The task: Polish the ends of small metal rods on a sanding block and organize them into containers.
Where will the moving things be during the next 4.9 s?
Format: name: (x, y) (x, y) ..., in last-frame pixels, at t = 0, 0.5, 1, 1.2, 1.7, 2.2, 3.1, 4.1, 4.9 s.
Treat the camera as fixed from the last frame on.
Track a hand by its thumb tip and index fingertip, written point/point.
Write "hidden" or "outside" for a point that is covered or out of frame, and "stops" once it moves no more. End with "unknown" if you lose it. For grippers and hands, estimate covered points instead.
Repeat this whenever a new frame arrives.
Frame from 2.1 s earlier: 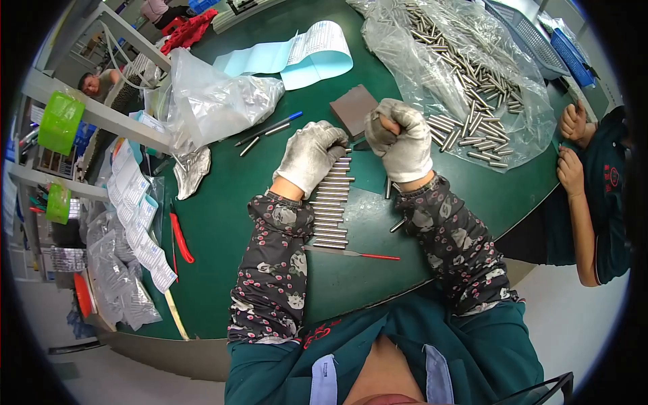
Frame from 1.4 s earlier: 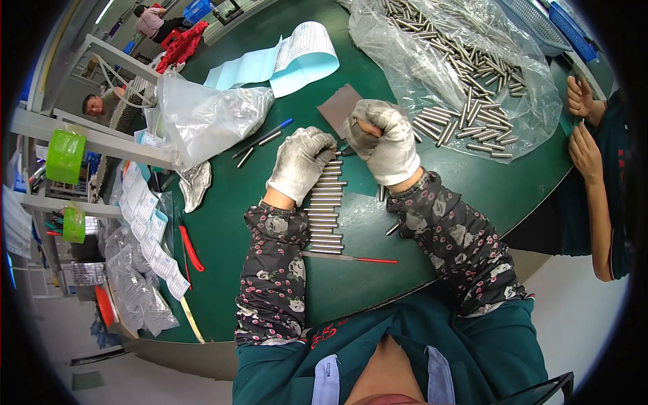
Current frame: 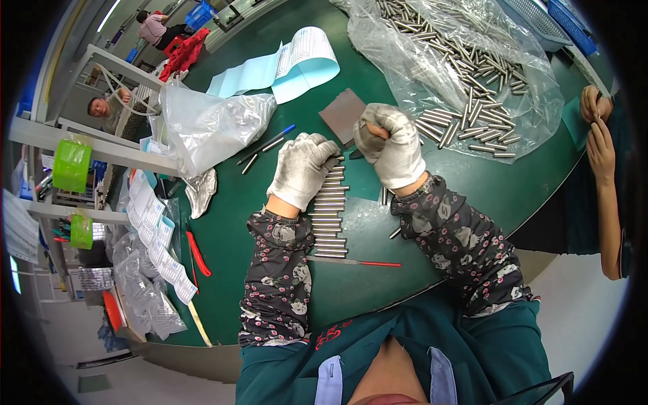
right hand: (375, 108)/(379, 136) (370, 110)/(374, 139) (373, 109)/(372, 136) (371, 114)/(360, 133) (335, 135)/(328, 146) (375, 105)/(375, 133) (374, 107)/(376, 136) (382, 106)/(388, 133) (356, 110)/(347, 131)

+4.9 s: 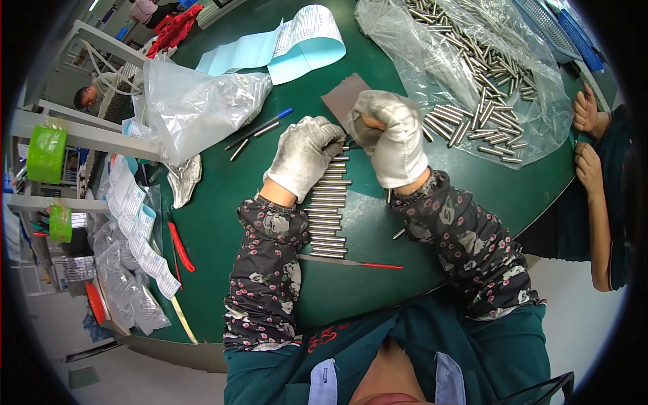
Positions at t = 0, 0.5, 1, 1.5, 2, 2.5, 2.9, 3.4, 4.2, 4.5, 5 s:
flat steel file: (355, 143) (367, 147) (369, 151) (366, 148) (362, 148) (363, 151) (363, 149) (364, 153) stops
short steel rod: (342, 149) (340, 148) (337, 147) (338, 150) (337, 153) (298, 131) (330, 147) (338, 154) stops
left hand: (338, 149)/(341, 140) (332, 149)/(337, 138) (326, 147)/(333, 137) (330, 150)/(335, 142) (331, 153)/(334, 146) (282, 141)/(280, 127) (319, 150)/(323, 138) (325, 155)/(328, 147) (333, 153)/(332, 145) (329, 157)/(333, 144) (326, 154)/(331, 144)
right hand: (371, 97)/(357, 120) (398, 106)/(397, 135) (392, 104)/(393, 139) (391, 102)/(391, 136) (384, 103)/(382, 134) (387, 106)/(387, 140) (385, 102)/(385, 136) (389, 106)/(386, 139) (346, 129)/(333, 143) (398, 110)/(381, 127) (392, 106)/(389, 140)

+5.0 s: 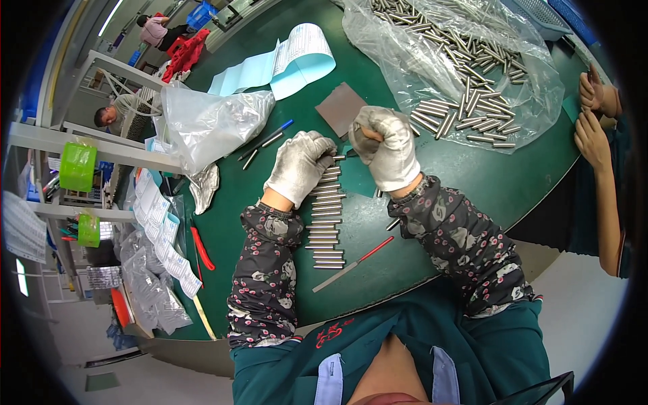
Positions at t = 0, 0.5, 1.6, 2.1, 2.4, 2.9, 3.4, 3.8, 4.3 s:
right hand: (372, 108)/(374, 139) (372, 112)/(371, 139) (379, 108)/(381, 138) (374, 107)/(377, 138) (377, 107)/(378, 138) (374, 109)/(373, 129) (369, 118)/(375, 141) (369, 117)/(366, 140) (336, 123)/(337, 149)

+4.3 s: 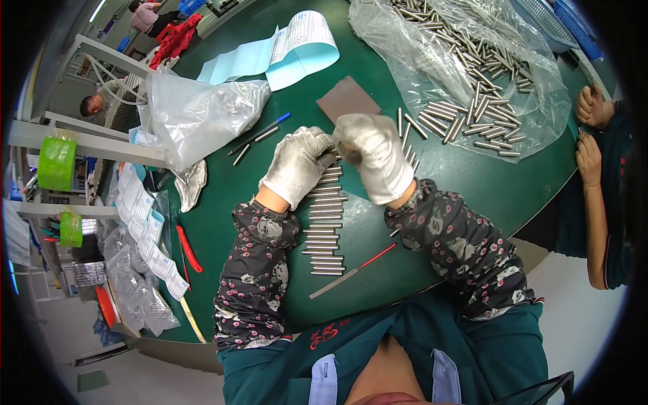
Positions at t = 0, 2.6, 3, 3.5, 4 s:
flat steel file: hidden (358, 150) (359, 152) (367, 131) (371, 131)
right hand: (347, 121)/(344, 150) (381, 101)/(381, 131) (384, 100)/(383, 131) (380, 85)/(361, 101) (393, 76)/(375, 91)

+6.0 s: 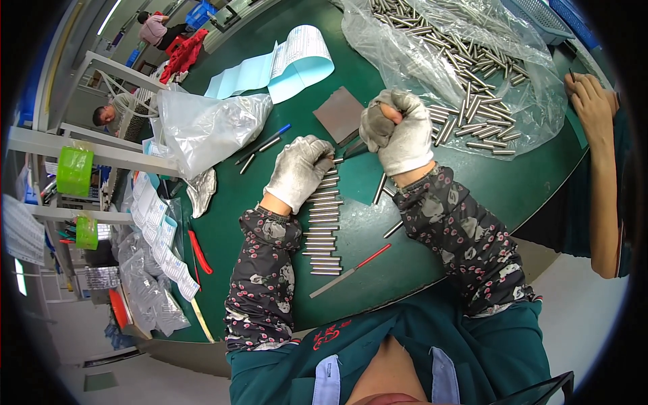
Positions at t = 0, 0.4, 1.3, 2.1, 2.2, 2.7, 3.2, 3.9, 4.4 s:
flat steel file: (357, 148) (356, 149) (343, 155) (362, 155) stops
short steel rod: (337, 160) (336, 161) (336, 161) (321, 159) (320, 160) (324, 161) (328, 161) (323, 172) (323, 172)
short steel rod: (269, 144) (269, 144) (269, 144) (269, 144) (269, 144) (269, 144) (269, 144) (276, 147) (333, 162)
right hand: (392, 90)/(387, 114) (393, 91)/(388, 116) (359, 106)/(345, 128) (390, 104)/(388, 134) (391, 105)/(387, 134) (389, 103)/(390, 137) (390, 101)/(392, 137) (390, 105)/(393, 141) (388, 106)/(389, 138)

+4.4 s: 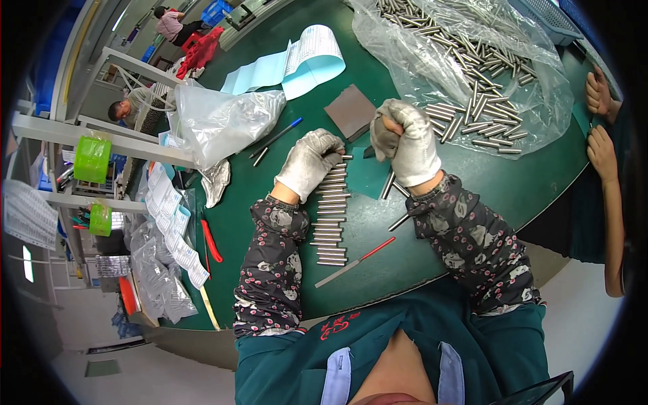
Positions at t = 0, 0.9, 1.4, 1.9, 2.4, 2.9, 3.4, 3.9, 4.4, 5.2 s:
flat steel file: (372, 152) (373, 151) (372, 153) (374, 145) (369, 148) (403, 184) (416, 179) (447, 183) stops
short steel rod: (260, 157) (315, 151) (334, 154) (334, 160) stops
small translucent bag of rods: (250, 117) (250, 117) (250, 117) (250, 117) (250, 117) (250, 117) (250, 117) (251, 122) (262, 117) (265, 144)
left hand: (337, 159)/(340, 151) (309, 157)/(311, 144) (326, 158)/(330, 148) (328, 242)/(338, 163) (323, 270)/(342, 199) (333, 264)/(343, 198) (295, 218)/(280, 179) (216, 154)/(220, 124) (231, 174)/(233, 167) (224, 190)/(217, 158)
right hand: (395, 103)/(396, 134) (396, 102)/(399, 135) (395, 104)/(396, 135) (395, 97)/(399, 131) (389, 100)/(394, 134) (410, 213)/(403, 205) (391, 193)/(384, 188) (235, 104)/(223, 112) (298, 87)/(293, 83) (315, 126)/(301, 120)

